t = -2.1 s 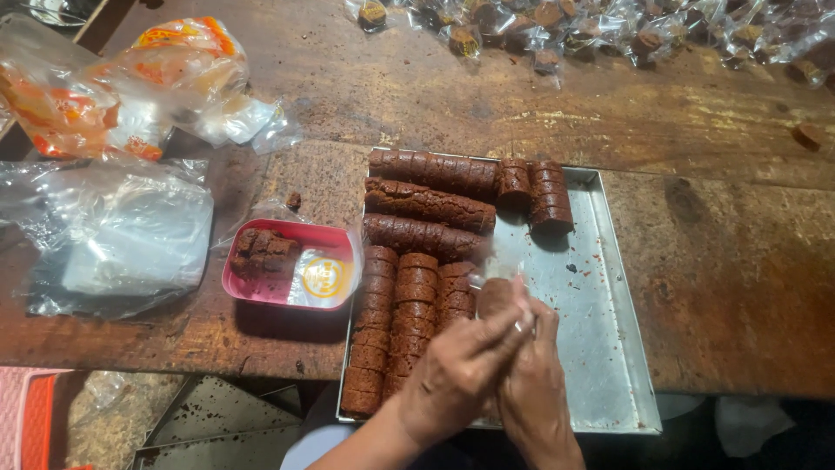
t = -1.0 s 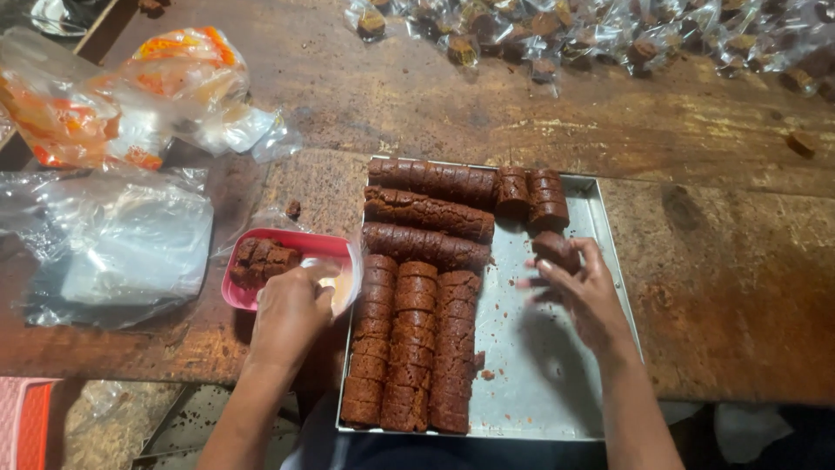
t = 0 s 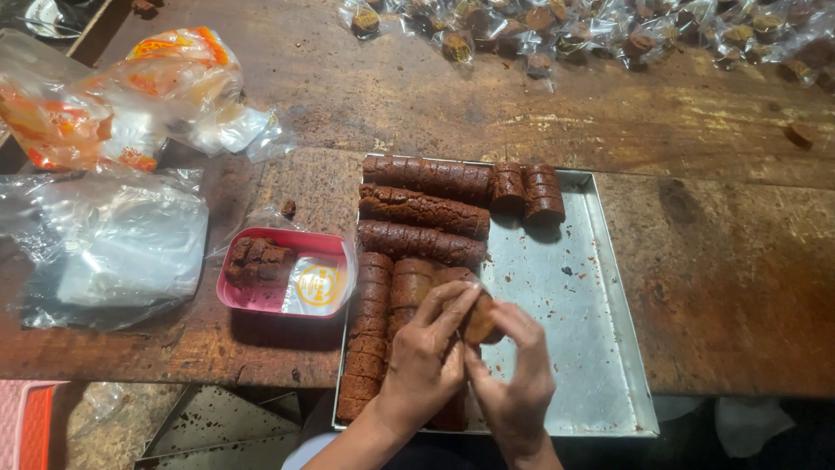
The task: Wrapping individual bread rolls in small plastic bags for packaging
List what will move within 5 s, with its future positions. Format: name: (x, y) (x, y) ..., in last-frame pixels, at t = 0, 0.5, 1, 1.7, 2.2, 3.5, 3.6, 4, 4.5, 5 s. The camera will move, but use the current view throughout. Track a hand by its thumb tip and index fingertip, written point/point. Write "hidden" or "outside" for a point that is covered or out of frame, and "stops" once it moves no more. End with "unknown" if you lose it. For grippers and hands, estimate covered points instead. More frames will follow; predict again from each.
brown cake roll slice: (479, 320) (544, 207) (548, 286) (536, 302) (509, 336) (498, 348) (503, 348) (503, 342) (536, 361) (566, 379)
small clear bag with yellow logo: (424, 283) (559, 194) (554, 339) (507, 353) (502, 366) (483, 330) (491, 330) (473, 338) (522, 349) (568, 358)
small clear bag with yellow logo: (317, 285) (317, 285) (317, 285) (317, 285) (317, 285) (317, 285) (317, 285) (317, 285) (332, 280) (335, 275)
left hand: (457, 336)/(476, 283) (544, 402)/(564, 376) (453, 340)/(469, 319) (506, 300)/(512, 292) (503, 316)/(509, 313) (484, 342)/(483, 339) (488, 341)/(488, 341) (521, 390)/(521, 391) (332, 256)/(337, 254) (324, 284)/(329, 282)
right hand: (471, 340)/(494, 314) (494, 336)/(478, 298) (574, 302)/(599, 262) (538, 305)/(549, 277) (502, 354)/(500, 329) (505, 367)/(501, 324) (499, 366)/(503, 324) (497, 374)/(527, 340) unknown

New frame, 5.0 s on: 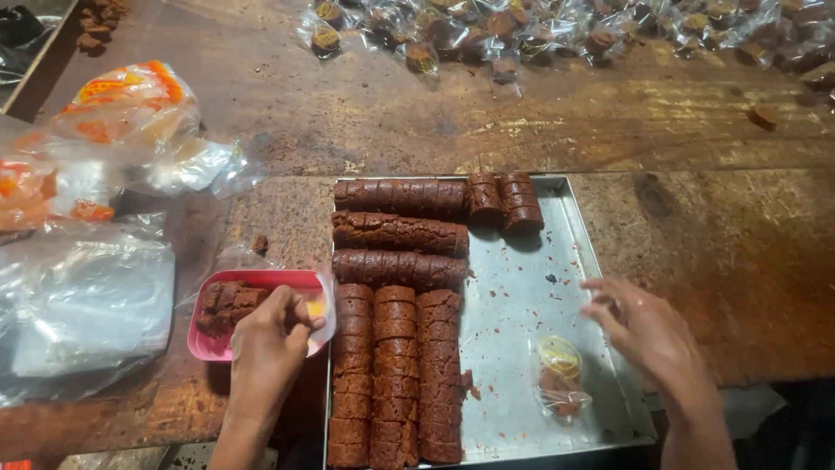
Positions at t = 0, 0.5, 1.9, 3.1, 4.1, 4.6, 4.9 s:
brown cake roll slice: (523, 223) (523, 223) (516, 306) (566, 271) hidden hidden hidden
small clear bag with yellow logo: (313, 311) (313, 317) (381, 267) (532, 281) hidden hidden hidden
brown cake roll slice: hidden hidden (520, 207) (520, 207) (522, 312) (481, 337) (478, 344)
small clear bag with yellow logo: hidden hidden (298, 322) (320, 301) (320, 314) (435, 308) (436, 304)
left hand: (303, 320)/(308, 318) (305, 314)/(312, 304) (386, 332)/(405, 291) (320, 298)/(330, 257) (307, 337)/(331, 289) (455, 365)/(469, 302) (455, 371)/(471, 304)
right hand: (583, 316)/(578, 288) (560, 412)/(548, 356) (542, 332)/(536, 304) (576, 302)/(569, 289) (510, 335)/(527, 298) (473, 369)/(505, 324) (480, 384)/(506, 326)

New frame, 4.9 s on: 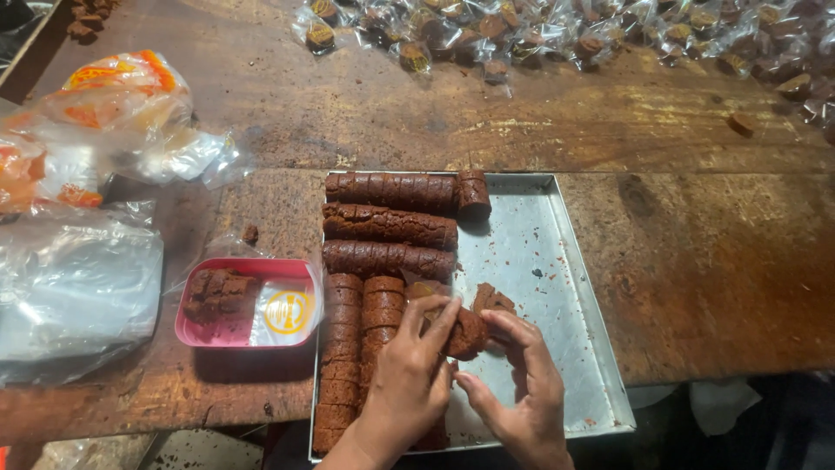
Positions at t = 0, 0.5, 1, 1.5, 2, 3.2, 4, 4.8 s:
brown cake roll slice: (465, 334) (456, 345) (539, 363) hidden hidden hidden hidden hidden
small clear bag with yellow logo: (424, 295) (421, 303) (525, 367) hidden hidden hidden hidden hidden
brown cake roll slice: (493, 302) (493, 302) (493, 302) (495, 309) (498, 325) (501, 405) hidden hidden
small clear bag with yellow logo: (286, 311) (286, 311) (307, 294) (300, 302) (299, 308) (487, 413) hidden hidden
brown cake roll slice: hidden hidden (471, 318) (471, 318) (471, 318) (471, 318) (455, 334) (433, 341)
small clear bag with yellow logo: hidden hidden hidden hidden hidden (280, 312) (297, 309) (385, 294)
left hand: (442, 362)/(458, 296) (450, 369)/(464, 314) (309, 314)/(331, 278) (296, 312)/(296, 300) (279, 318)/(295, 287) (390, 352)/(409, 332) (282, 320)/(290, 298) (394, 333)/(410, 286)
right hand: (466, 372)/(492, 316) (461, 358)/(460, 314) (543, 351)/(521, 332) (489, 333)/(503, 294) (499, 352)/(506, 308) (493, 371)/(465, 362) (484, 331)/(493, 305) (445, 363)/(463, 320)

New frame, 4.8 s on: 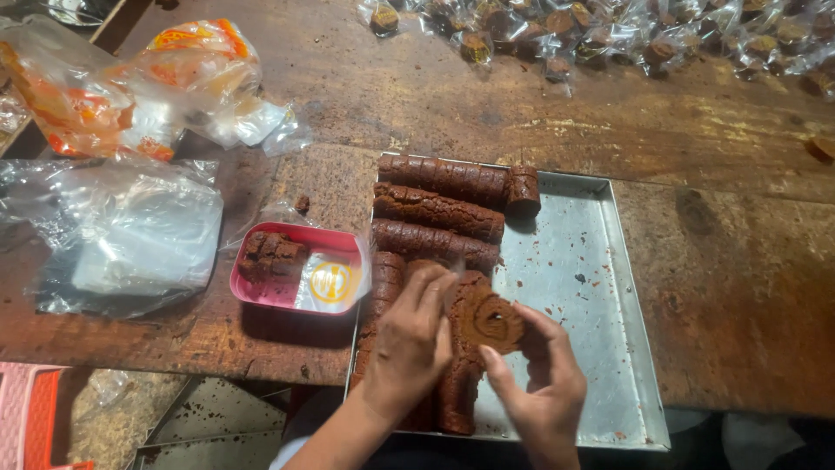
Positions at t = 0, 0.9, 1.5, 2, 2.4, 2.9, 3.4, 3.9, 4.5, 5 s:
brown cake roll slice: (496, 324) (515, 334) hidden hidden hidden hidden hidden hidden hidden hidden
small clear bag with yellow logo: (437, 277) (524, 327) hidden hidden hidden hidden hidden hidden hidden hidden
brown cake roll slice: (523, 205) (523, 205) (524, 202) (532, 301) (528, 331) (510, 348) hidden hidden hidden hidden
small clear bag with yellow logo: (329, 282) (329, 282) (354, 273) (343, 278) (412, 284) (482, 310) hidden hidden hidden hidden
brown cake roll slice: hidden hidden hidden (522, 296) (515, 334) (515, 334) (515, 334) (537, 330) (485, 341) (651, 180)
small clear bag with yellow logo: hidden hidden hidden hidden (331, 281) (331, 281) (354, 272) (350, 278) (445, 291) (617, 154)
brown cake roll slice: hidden hidden hidden (513, 292) (507, 342) stops
small clear bag with yellow logo: hidden hidden hidden hidden hidden hidden hidden hidden (330, 282) (350, 271)
left hand: (436, 317)/(459, 273) (450, 366)/(505, 320) (345, 276)/(344, 272) (333, 302)/(356, 274) (423, 324)/(443, 288) (500, 374)/(520, 326) (358, 272)/(349, 244) (339, 294)/(362, 261) (473, 344)/(495, 297) (356, 274)/(372, 249)
right hand: (485, 353)/(509, 313) (516, 336)/(507, 337) (523, 221)/(535, 173) (524, 323)/(531, 289) (541, 355)/(541, 313) (492, 361)/(503, 320) (599, 285)/(602, 244) (522, 350)/(539, 300) (483, 361)/(488, 335) (652, 254)/(653, 238)

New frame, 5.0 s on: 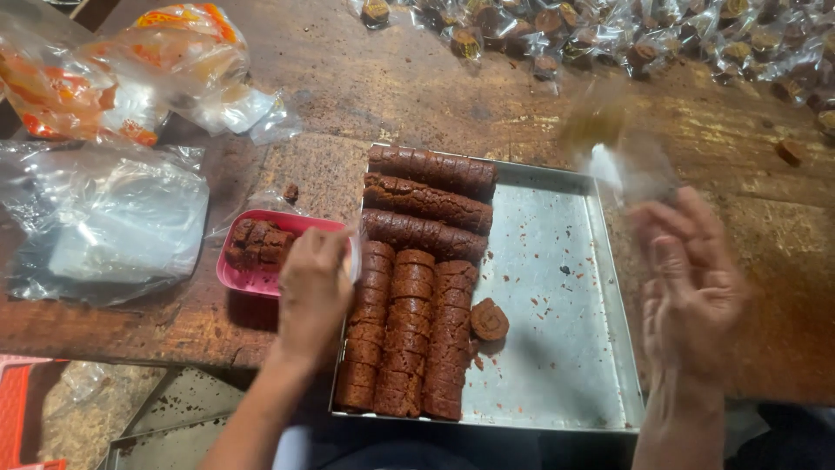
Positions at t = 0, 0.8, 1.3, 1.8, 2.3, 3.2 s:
brown cake roll slice: (488, 320) (499, 323) (476, 322) (492, 338) hidden hidden
small clear bag with yellow logo: (342, 258) (328, 271) (424, 288) (474, 328) hidden hidden
brown cake roll slice: hidden (482, 250) (482, 250) (482, 250) (482, 250) (464, 300)
small clear bag with yellow logo: hidden hidden (317, 272) (317, 272) (347, 262) (423, 263)
left hand: (347, 264)/(363, 239) (352, 292)/(369, 264) (444, 346)/(471, 286) (459, 353)/(498, 318) (347, 270)/(347, 262) (438, 324)/(461, 261)
right hand: (636, 246)/(638, 230) (510, 348)/(501, 305) (471, 350)/(489, 312) (494, 314)/(475, 308) (482, 217)/(496, 207) (464, 328)/(484, 300)

